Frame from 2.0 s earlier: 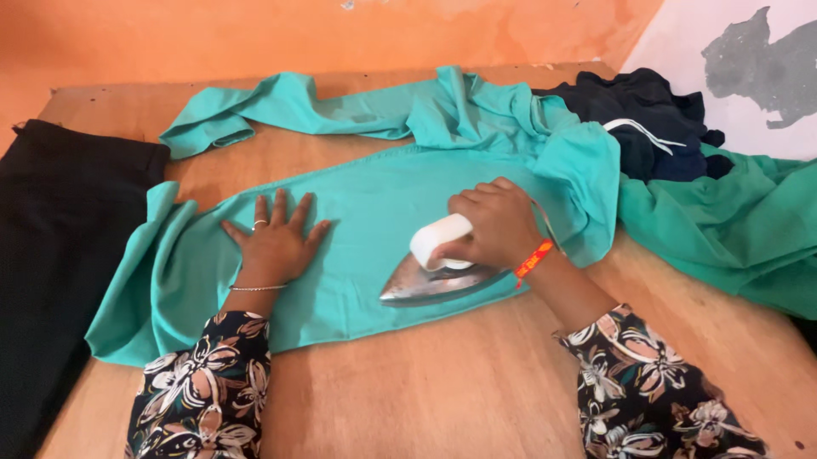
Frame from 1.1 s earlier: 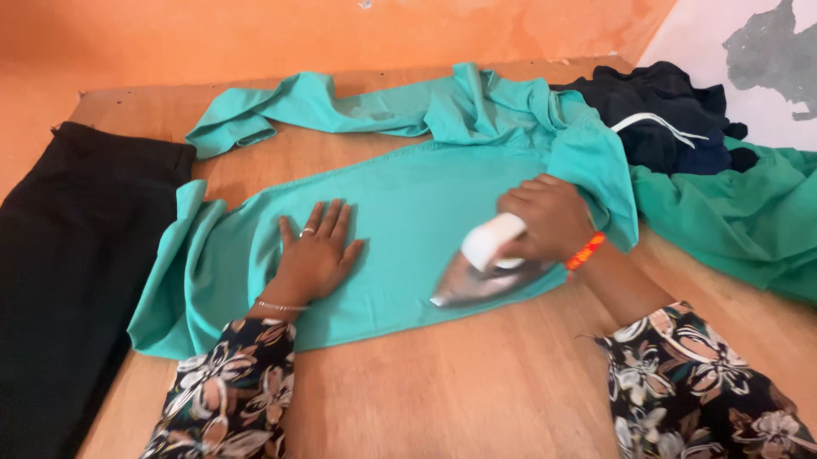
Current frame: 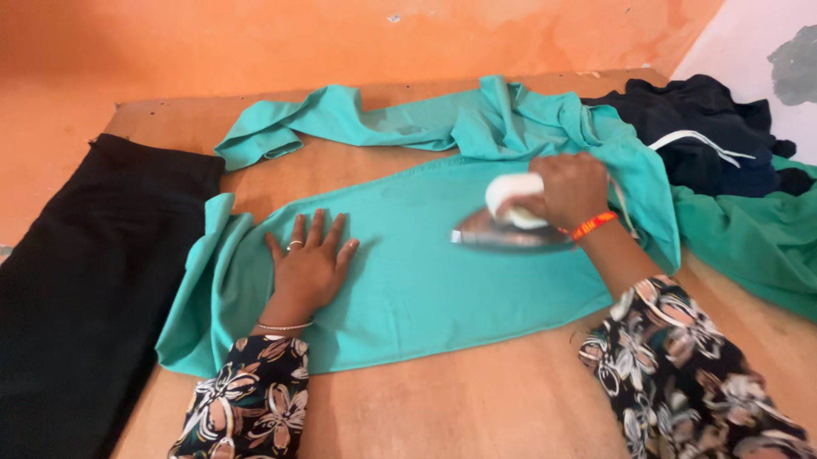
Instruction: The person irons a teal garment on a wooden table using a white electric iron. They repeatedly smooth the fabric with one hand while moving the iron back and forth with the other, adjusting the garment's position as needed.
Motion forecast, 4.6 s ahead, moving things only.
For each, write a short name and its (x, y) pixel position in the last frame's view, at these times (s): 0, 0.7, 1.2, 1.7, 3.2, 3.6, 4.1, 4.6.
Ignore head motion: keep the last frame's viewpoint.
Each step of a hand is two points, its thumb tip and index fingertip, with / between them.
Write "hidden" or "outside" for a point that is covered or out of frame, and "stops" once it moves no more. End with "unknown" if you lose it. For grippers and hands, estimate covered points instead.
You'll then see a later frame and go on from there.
white electric iron: (513, 219) (449, 290) (477, 194) (469, 257) (464, 251) (561, 270) (561, 293) (496, 217)
teal drawstring trousers: (415, 232) (409, 231) (423, 247) (387, 242) (382, 229) (414, 228) (423, 231) (397, 208)
left hand: (353, 246)/(339, 214) (341, 244)/(321, 213) (385, 254)/(365, 216) (302, 273)/(289, 231) (484, 249)/(471, 182) (592, 269)/(601, 199) (583, 286)/(591, 219) (505, 201)/(517, 156)
right hand: (498, 205)/(535, 181) (443, 288)/(468, 239) (456, 163)/(504, 162) (455, 242)/(502, 218) (594, 291)/(612, 266) (620, 230)/(615, 212) (634, 220)/(632, 196) (631, 221)/(612, 211)

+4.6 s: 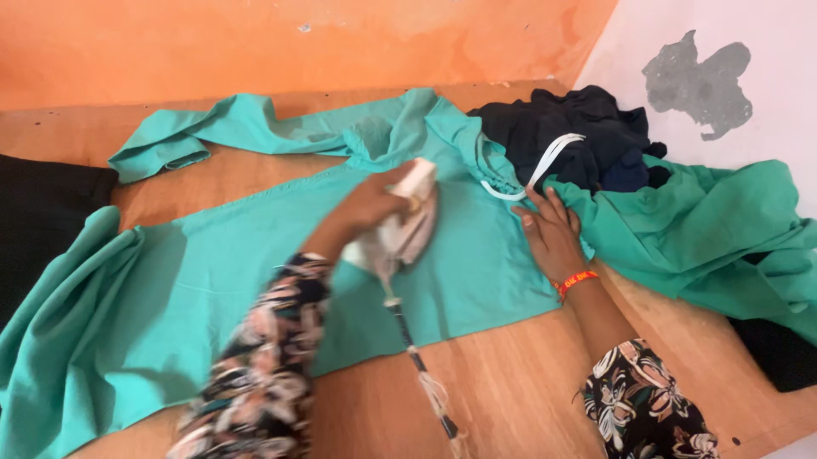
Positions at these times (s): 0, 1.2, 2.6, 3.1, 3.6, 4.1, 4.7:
white electric iron: (401, 223) (347, 210) (466, 302) (355, 339) (497, 290) (388, 248) (504, 256)
teal drawstring trousers: (306, 219) (318, 264) (328, 265) (324, 257) (340, 264) (303, 259) (322, 265)
left hand: (406, 207)/(417, 163) (246, 239)/(229, 207) (204, 252)/(187, 222) (258, 260)/(258, 231) (268, 274)/(256, 235) (215, 284)/(207, 244) (217, 287)/(206, 246)
right hand: (524, 220)/(511, 211) (324, 195)/(339, 169) (468, 287)/(470, 265) (350, 329)/(365, 294) (501, 280)/(497, 257) (370, 202)/(392, 200) (493, 205)/(512, 206)

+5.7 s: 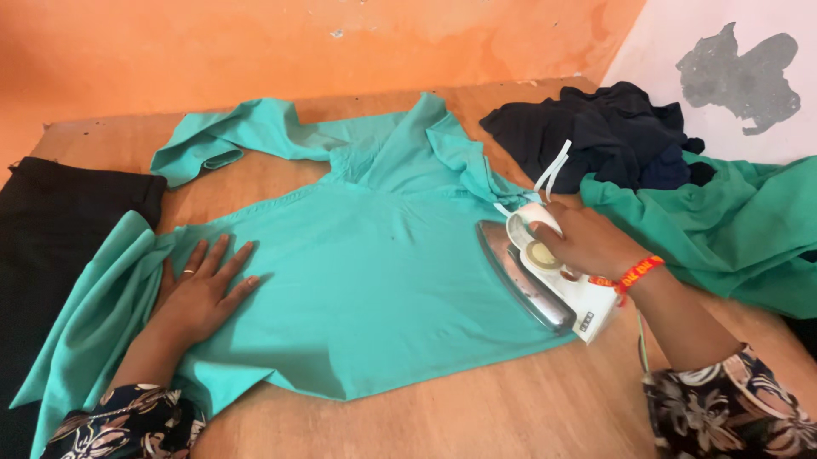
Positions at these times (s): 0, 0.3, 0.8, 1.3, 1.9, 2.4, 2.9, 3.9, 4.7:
white electric iron: (549, 272) (465, 252) (425, 225) (570, 270) (383, 239) (514, 263) (373, 234) (491, 215) (448, 218)
teal drawstring trousers: (357, 261) (344, 251) (336, 259) (360, 259) (313, 280) (334, 263) (302, 272) (349, 259) (365, 256)
left hand: (251, 285)/(248, 246) (249, 281)/(245, 242) (245, 282)/(238, 242) (250, 286)/(243, 245) (246, 285)/(237, 245) (240, 282)/(229, 243) (239, 280)/(216, 231) (244, 285)/(234, 244) (345, 233)/(327, 202)
right hand: (524, 222)/(536, 204) (438, 219)/(450, 220) (401, 182)/(417, 176) (539, 232)/(537, 224) (353, 195)/(362, 181) (497, 231)/(489, 211) (341, 200)/(332, 185) (475, 169)/(479, 163) (433, 168)/(438, 136)

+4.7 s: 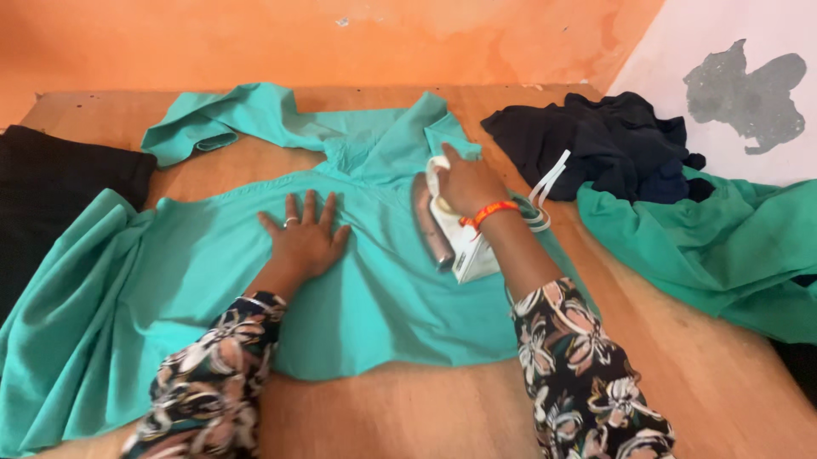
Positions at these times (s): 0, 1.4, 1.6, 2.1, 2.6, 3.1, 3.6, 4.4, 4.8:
white electric iron: (449, 223) (533, 220) (504, 248) (511, 241) (535, 245) (473, 214) (484, 238) (481, 248) (447, 198)
teal drawstring trousers: (364, 255) (373, 283) (371, 281) (379, 248) (384, 251) (357, 245) (336, 241) stops
left hand: (346, 231)/(330, 198) (540, 356)/(545, 312) (475, 404)/(485, 346) (362, 221)/(355, 185) (446, 195)/(433, 146) (336, 220)/(318, 176) (312, 218)/(305, 178) (315, 224)/(321, 193) (313, 226)/(320, 194)
right hand: (438, 172)/(445, 141) (535, 161)/(538, 124) (494, 200)/(494, 172) (498, 189)/(503, 161) (522, 195)/(527, 166) (457, 159)/(476, 124) (469, 190)/(474, 162) (464, 208)/(461, 200) (435, 146)/(456, 143)

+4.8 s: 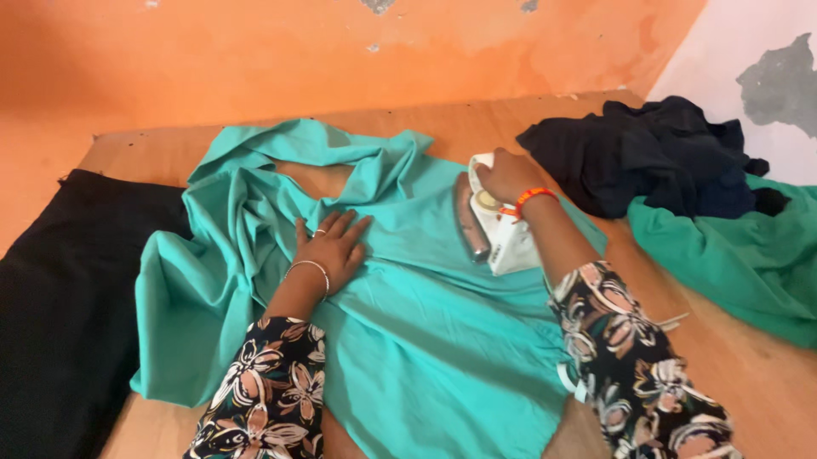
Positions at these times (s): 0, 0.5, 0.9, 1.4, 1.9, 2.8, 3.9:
white electric iron: (492, 217) (510, 268) (507, 212) (503, 262) (497, 221) (515, 218) (511, 238)
teal drawstring trousers: (383, 265) (381, 271) (382, 268) (380, 275) (380, 269) (367, 256) (390, 258)
left hand: (361, 250)/(366, 218) (366, 248)/(370, 219) (366, 246)/(368, 217) (367, 246)/(368, 218) (366, 248)/(367, 220) (450, 277)/(451, 243) (372, 212)/(328, 191)
right hand: (478, 166)/(497, 162) (492, 220)/(496, 208) (494, 162)/(511, 158) (488, 218)/(487, 213) (478, 170)/(492, 159) (494, 171)/(502, 157) (488, 194)/(493, 185)

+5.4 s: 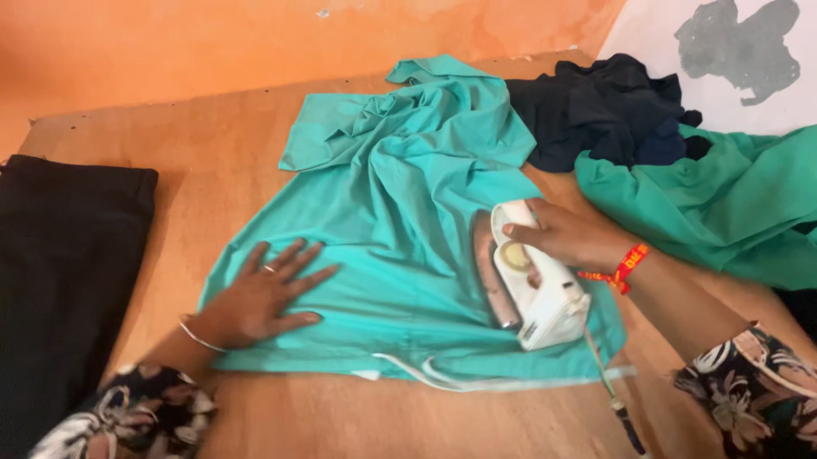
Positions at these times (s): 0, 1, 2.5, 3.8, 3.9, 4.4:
white electric iron: (523, 274) (509, 252) (323, 282) stops
teal drawstring trousers: (402, 236) (374, 247) (346, 206) (355, 211) (356, 210) (357, 193)
left hand: (318, 322)/(335, 265) outside (346, 284)/(325, 233) (246, 304)/(250, 255) (247, 303)/(250, 254) (266, 212)/(272, 190)
right hand: (508, 233)/(509, 232) (503, 197)/(490, 187) (472, 227)/(457, 199) (367, 245)/(368, 206) (379, 259)/(378, 219) (344, 242)/(357, 198)

